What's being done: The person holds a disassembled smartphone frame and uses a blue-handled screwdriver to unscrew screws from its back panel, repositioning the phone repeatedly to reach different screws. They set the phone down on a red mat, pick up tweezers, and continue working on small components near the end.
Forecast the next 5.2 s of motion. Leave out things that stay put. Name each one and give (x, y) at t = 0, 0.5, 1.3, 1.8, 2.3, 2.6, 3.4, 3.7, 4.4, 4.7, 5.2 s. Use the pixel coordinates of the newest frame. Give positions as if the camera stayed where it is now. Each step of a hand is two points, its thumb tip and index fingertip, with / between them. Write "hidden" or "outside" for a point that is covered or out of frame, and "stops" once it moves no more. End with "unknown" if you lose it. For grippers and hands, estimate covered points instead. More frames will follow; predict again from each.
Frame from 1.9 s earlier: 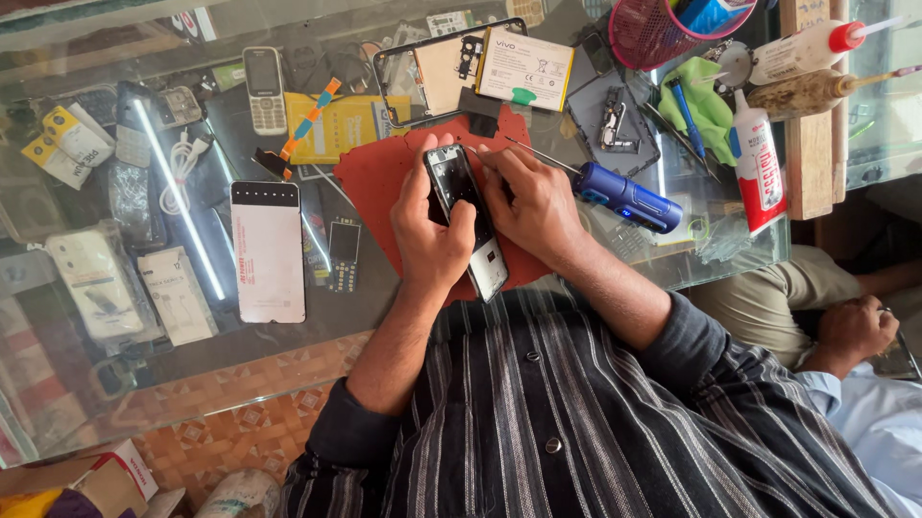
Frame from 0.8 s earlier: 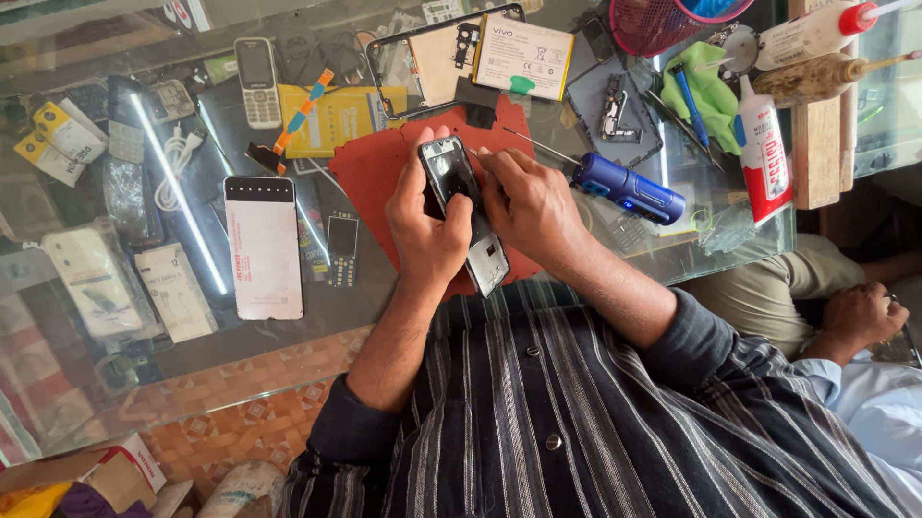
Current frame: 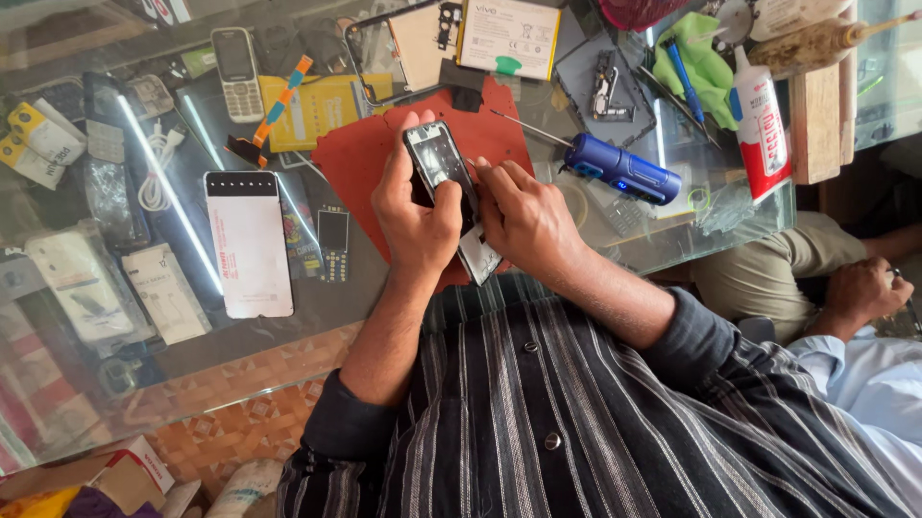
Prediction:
right hand: (485, 199)/(479, 164) (504, 233)/(497, 202) (502, 233)/(493, 200) (495, 230)/(490, 190) (492, 209)/(480, 169) (489, 200)/(478, 165) (471, 166)/(461, 134) (476, 167)/(463, 137) (467, 161)/(451, 131) (471, 160)/(456, 126) (482, 178)/(468, 150)

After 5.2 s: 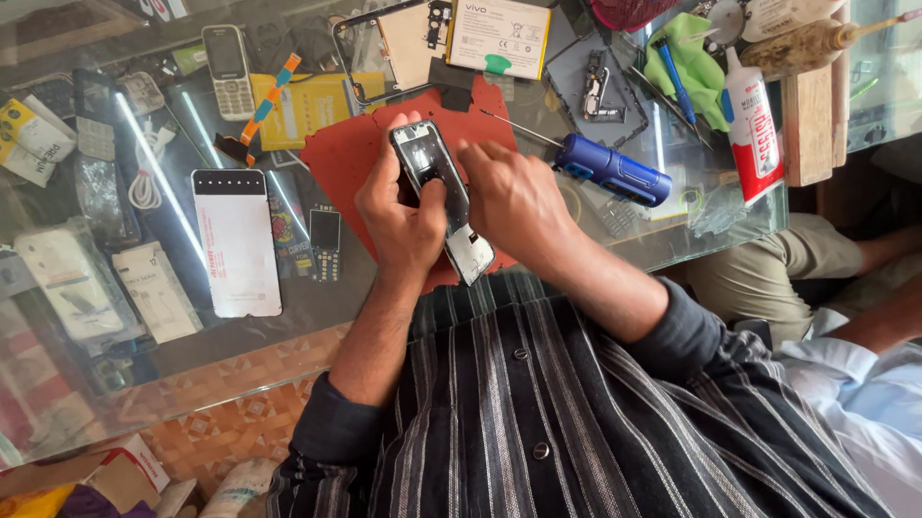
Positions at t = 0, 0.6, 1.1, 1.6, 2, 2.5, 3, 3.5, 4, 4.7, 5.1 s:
metal tweezers: hidden hidden (494, 214) (500, 233) (504, 243) (504, 246) (505, 245) hidden hidden hidden hidden
right hand: (474, 178)/(459, 150) (487, 205)/(476, 169) (502, 234)/(488, 203) (513, 260)/(499, 225) (516, 272)/(507, 241) (516, 273)/(505, 240) (513, 271)/(504, 238) (500, 237)/(487, 197) (458, 158)/(446, 125) (461, 165)/(453, 130) (456, 163)/(454, 139)

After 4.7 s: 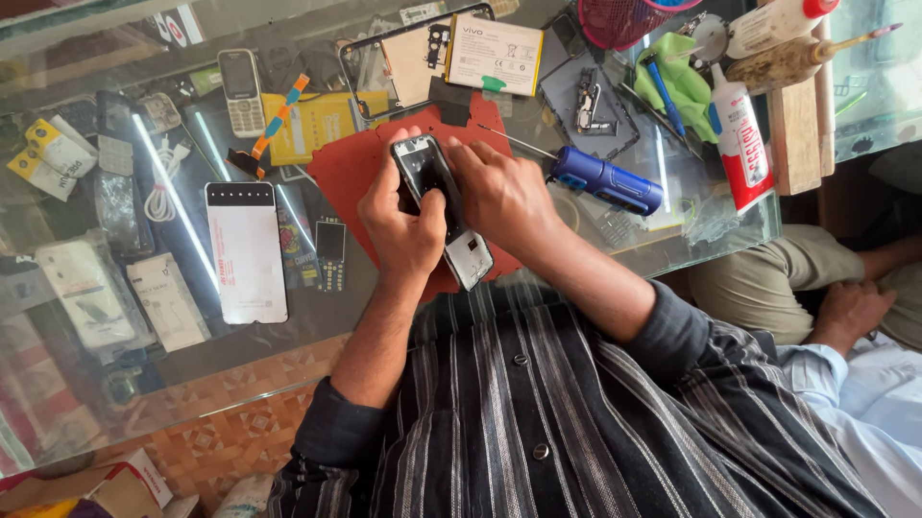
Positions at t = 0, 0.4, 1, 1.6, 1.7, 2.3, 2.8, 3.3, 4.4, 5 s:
disassembled smartphone frame: (442, 211) (442, 211) (441, 209) (439, 207) (438, 209) (439, 209) (407, 205) (413, 261) (421, 275) (420, 276)
metal tweezers: hidden hidden (500, 241) (508, 256) (516, 262) (510, 263) (528, 236) (478, 220) (472, 214) (481, 221)
left hand: (425, 193)/(402, 130) (427, 190)/(401, 127) (425, 190)/(400, 127) (423, 190)/(398, 127) (423, 190)/(396, 127) (424, 191)/(396, 129) (401, 209)/(340, 177) (468, 285)/(422, 204) (489, 262)/(427, 224) (491, 264)/(431, 226)
right hand: (462, 177)/(454, 144) (457, 175)/(454, 152) (516, 269)/(496, 233) (520, 279)/(507, 251) (528, 282)/(513, 256) (521, 286)/(510, 255) (527, 247)/(521, 225) (488, 236)/(476, 218) (482, 230)/(471, 214) (489, 236)/(478, 220)

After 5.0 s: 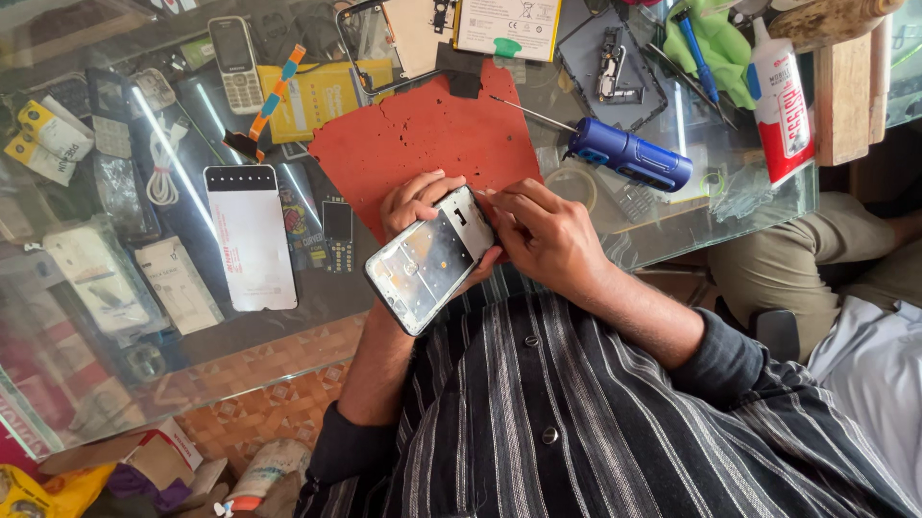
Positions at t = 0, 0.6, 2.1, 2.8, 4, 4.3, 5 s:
disassembled smartphone frame: (431, 259) (435, 263) (437, 262) (435, 261) (413, 254) (399, 249) (404, 310)
blue-handled screwdriver: (625, 152) (625, 152) (625, 152) (625, 152) (625, 152) (598, 145) (602, 253)
metal tweezers: (493, 200) (519, 239) (502, 220) (483, 194) (520, 166) (540, 152) (540, 152)
left hand: (503, 245)/(441, 207) (506, 248)/(442, 203) (490, 230)/(445, 215) (500, 243)/(442, 214) (496, 252)/(421, 202) (487, 262)/(421, 184) (377, 276)/(415, 170)
right hand: (501, 215)/(490, 199) (529, 253)/(525, 245) (518, 239)/(491, 212) (498, 215)/(486, 200) (538, 206)/(524, 171) (592, 173)/(609, 113) (602, 281)/(598, 213)

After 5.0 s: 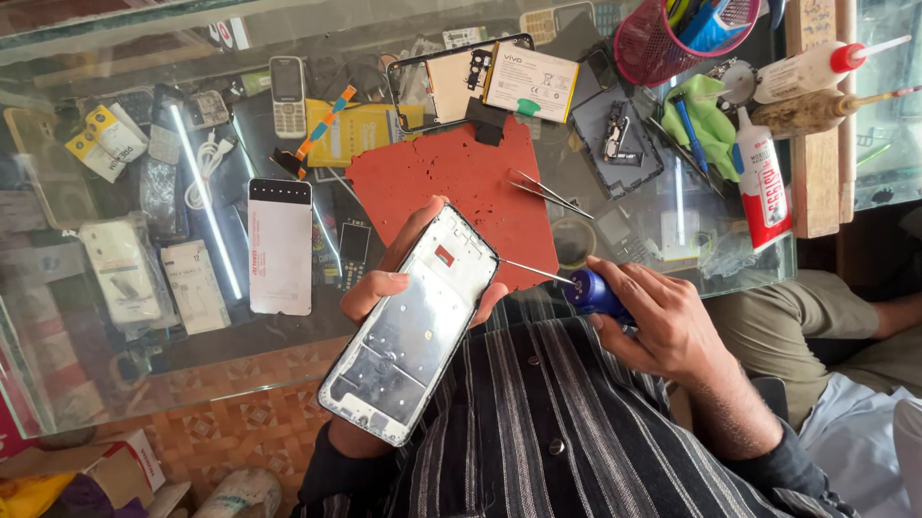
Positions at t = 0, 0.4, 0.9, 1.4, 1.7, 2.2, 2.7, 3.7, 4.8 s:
disassembled smartphone frame: (412, 322) (412, 329) (415, 342) (418, 351) (428, 361) (408, 353) (432, 363) (409, 367) (411, 376)
blue-handled screwdriver: (599, 291) (595, 292) (590, 293) (594, 298) (595, 293) (604, 290) (621, 289) (642, 295) (647, 301)
left hand: (393, 286)/(437, 198) (397, 288)/(447, 207) (409, 295)/(457, 217) (414, 302)/(462, 225) (434, 310)/(480, 243) (416, 306)/(485, 259) (470, 331)/(492, 250) (525, 403)/(465, 301) (497, 367)/(513, 286)
right hand: (598, 319)/(598, 255) (595, 320)/(596, 261) (587, 320)/(589, 259) (591, 323)/(590, 262) (591, 318)/(595, 258) (602, 316)/(605, 257) (621, 310)/(624, 252) (643, 318)/(640, 258) (648, 320)/(647, 263)

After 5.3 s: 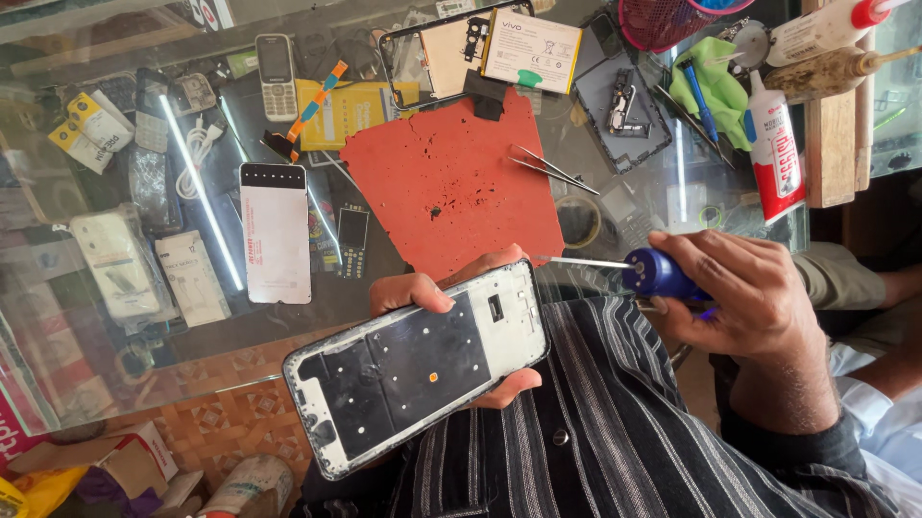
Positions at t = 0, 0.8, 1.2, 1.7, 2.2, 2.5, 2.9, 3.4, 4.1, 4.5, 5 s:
disassembled smartphone frame: (418, 367) (406, 309) (409, 211) (435, 182) stops
blue-handled screwdriver: (661, 275) (650, 252) (555, 219) (484, 194) (508, 215) (483, 235) (471, 261) (472, 253) (479, 308) (473, 311) (430, 282)
metal tweezers: (555, 171) (555, 171) (555, 171) (555, 171) (551, 141) (551, 150) (549, 142) (537, 130) (556, 143) (561, 143) (588, 138)
left hand: (437, 308)/(513, 268) (468, 367)/(426, 243) (450, 243)/(440, 222) (450, 194)/(405, 209) (494, 160)/(464, 168) (478, 165)/(485, 170) (492, 173)/(495, 204) (499, 178)/(494, 197) (515, 218)/(519, 251) (511, 227)/(518, 264) (433, 191)/(450, 228)
right hand: (663, 293)/(663, 232) (638, 276)/(643, 208) (543, 242)/(564, 184) (477, 215)/(494, 161) (546, 168)/(563, 128) (547, 149)/(558, 137) (536, 146)/(535, 125) (541, 126)/(520, 125) (558, 125)/(553, 146) (568, 124)/(560, 144) (578, 134)/(584, 134)

